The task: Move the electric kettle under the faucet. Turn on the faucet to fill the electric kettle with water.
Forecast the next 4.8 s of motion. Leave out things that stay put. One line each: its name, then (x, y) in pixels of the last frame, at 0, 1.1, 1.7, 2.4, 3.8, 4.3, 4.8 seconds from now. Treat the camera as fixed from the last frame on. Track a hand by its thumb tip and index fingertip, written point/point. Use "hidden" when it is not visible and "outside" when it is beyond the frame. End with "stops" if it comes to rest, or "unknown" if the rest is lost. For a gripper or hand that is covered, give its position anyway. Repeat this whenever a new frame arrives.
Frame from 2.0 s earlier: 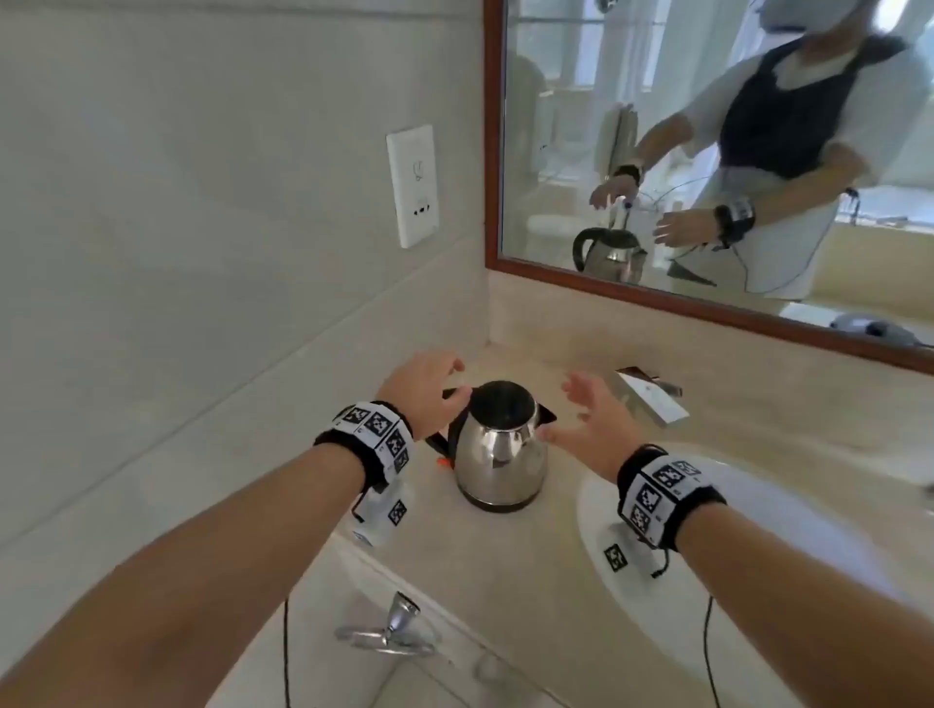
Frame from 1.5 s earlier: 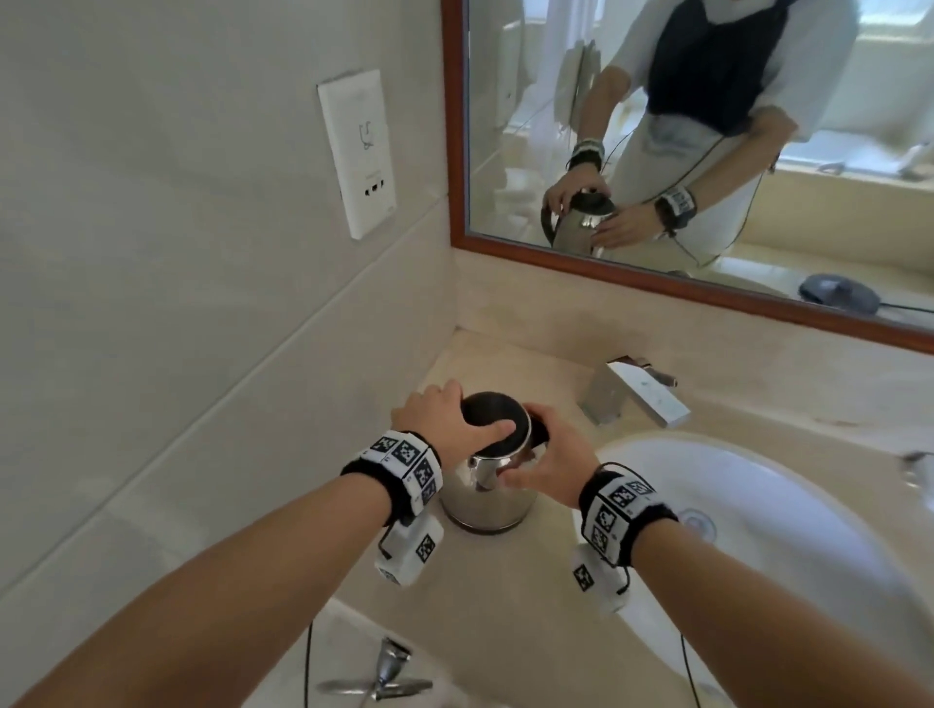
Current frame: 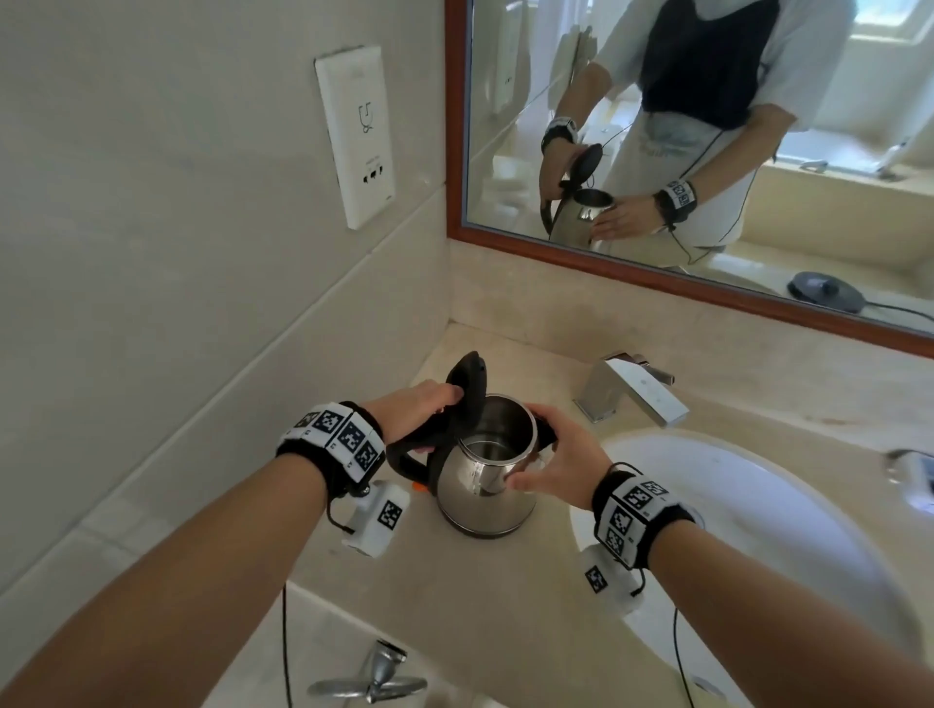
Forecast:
steel electric kettle with black lid: (485, 470) (688, 505) (673, 497) (677, 493) stops
left hand: (459, 388)/(451, 430) (655, 450)/(659, 466) (637, 442)/(648, 459) (635, 438)/(641, 456) (635, 433)/(654, 453) (635, 434)/(654, 453) (631, 437)/(647, 456)
right hand: (505, 485)/(520, 411) (712, 519)/(691, 448) (694, 502)/(667, 441) (662, 379)/(646, 374) stops

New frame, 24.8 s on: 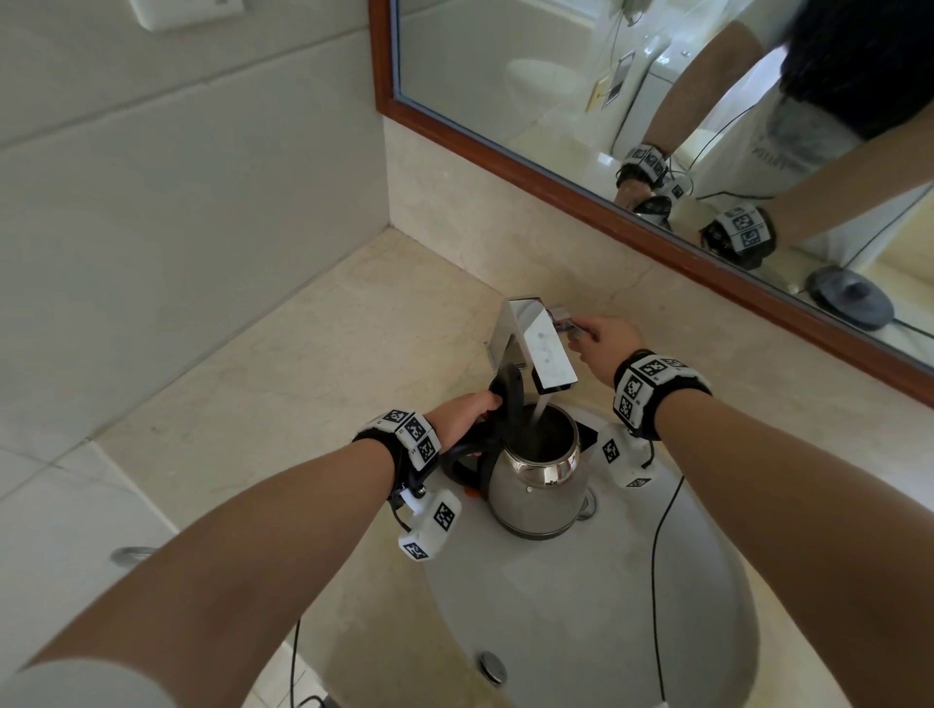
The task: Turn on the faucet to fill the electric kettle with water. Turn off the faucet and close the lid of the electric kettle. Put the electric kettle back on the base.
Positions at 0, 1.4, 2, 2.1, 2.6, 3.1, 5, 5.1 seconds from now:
steel electric kettle with black lid: (534, 474) (533, 476) (537, 486) (537, 484) (535, 491) (534, 490) outside outside
left hand: (501, 396)/(505, 423) (500, 404)/(504, 432) (529, 414)/(521, 427) (525, 417)/(509, 422) (527, 414)/(512, 444) (516, 412)/(507, 434) outside outside
right hand: (573, 334)/(561, 326) (587, 370)/(578, 388) (540, 407)/(539, 433) (540, 412)/(539, 428) (562, 428)/(556, 448) (570, 451)/(579, 448) outside outside

